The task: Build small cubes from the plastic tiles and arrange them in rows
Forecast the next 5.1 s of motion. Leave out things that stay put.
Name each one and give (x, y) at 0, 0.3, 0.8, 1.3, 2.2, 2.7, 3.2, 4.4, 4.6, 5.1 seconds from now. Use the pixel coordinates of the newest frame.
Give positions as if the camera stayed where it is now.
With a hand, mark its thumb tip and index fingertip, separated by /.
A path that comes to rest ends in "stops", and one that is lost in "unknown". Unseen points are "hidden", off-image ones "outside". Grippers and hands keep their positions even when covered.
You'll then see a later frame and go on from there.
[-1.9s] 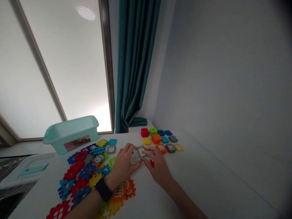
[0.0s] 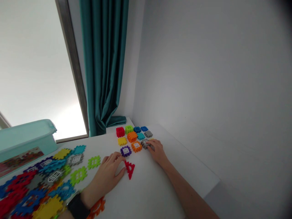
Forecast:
grey tile with white arched window: (54, 177) (54, 177) (54, 177) (54, 177) (54, 177) hidden hidden (53, 177) (57, 176) (67, 177)
left hand: (123, 168)/(126, 163) (123, 167)/(126, 163) (122, 168)/(126, 163) (121, 166)/(124, 162) (82, 187)/(87, 182) (72, 186)/(75, 185) (65, 181)/(68, 180) (54, 184)/(54, 175) (56, 186)/(56, 176) (62, 189)/(68, 179)
right hand: (149, 146)/(146, 144) (149, 146)/(146, 143) (149, 146)/(145, 144) (145, 150)/(139, 148) (101, 189)/(92, 192) (90, 202)/(85, 203) (85, 191)/(77, 189) (90, 185)/(83, 185) stops

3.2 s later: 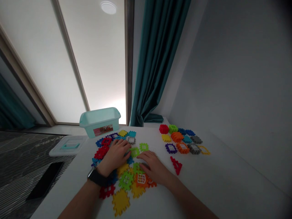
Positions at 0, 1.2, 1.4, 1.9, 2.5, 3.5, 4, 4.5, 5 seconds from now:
grey tile with white arched window: hidden (120, 147) (122, 147) (128, 150) (128, 149) (127, 146) (141, 155) (143, 154) (141, 152)
left hand: (130, 152)/(130, 152) (122, 151)/(121, 146) (123, 153)/(122, 146) (127, 157)/(130, 152) (128, 157)/(127, 148) (125, 146)/(127, 146) (137, 156)/(139, 157) (139, 155)/(139, 154) (139, 159)/(140, 148)
right hand: (141, 165)/(137, 161) (145, 163)/(140, 160) (145, 163)/(140, 161) (145, 164)/(140, 161) (145, 163)/(140, 161) (145, 161)/(140, 159) (146, 157)/(144, 157) (149, 155)/(147, 156) (147, 161)/(144, 154)

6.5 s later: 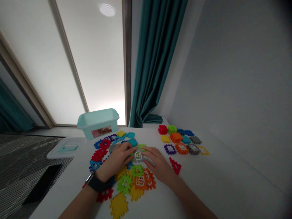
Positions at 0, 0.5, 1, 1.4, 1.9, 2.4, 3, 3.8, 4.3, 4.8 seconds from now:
grey tile with white arched window: (139, 156) (140, 152) (141, 153) (142, 159) (142, 161) (142, 156) (140, 153) (142, 155) (146, 154) (158, 152)
left hand: (133, 156)/(138, 150) (135, 160)/(136, 148) (137, 160)/(137, 152) (138, 154)/(136, 160) (138, 154)/(135, 161) (139, 157)/(140, 159) (139, 160)/(137, 151) (140, 163)/(138, 152) (144, 162)/(141, 152) (155, 159)/(155, 151)
right hand: (146, 160)/(140, 157) (148, 157)/(143, 153) (148, 157)/(143, 155) (146, 154)/(145, 156) (145, 155)/(144, 158) (148, 156)/(145, 158) (148, 158)/(144, 156) (146, 161)/(143, 154) (149, 160)/(146, 155) (163, 158)/(160, 153)

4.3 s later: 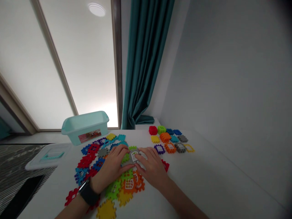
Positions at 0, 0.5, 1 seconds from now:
grey tile with white arched window: (135, 156) (147, 153) (170, 154)
left hand: (133, 164)/(130, 155) (144, 161)/(144, 153) (165, 161)/(165, 153)
right hand: (138, 162)/(135, 158) (151, 159)/(149, 154) (174, 161)/(171, 155)

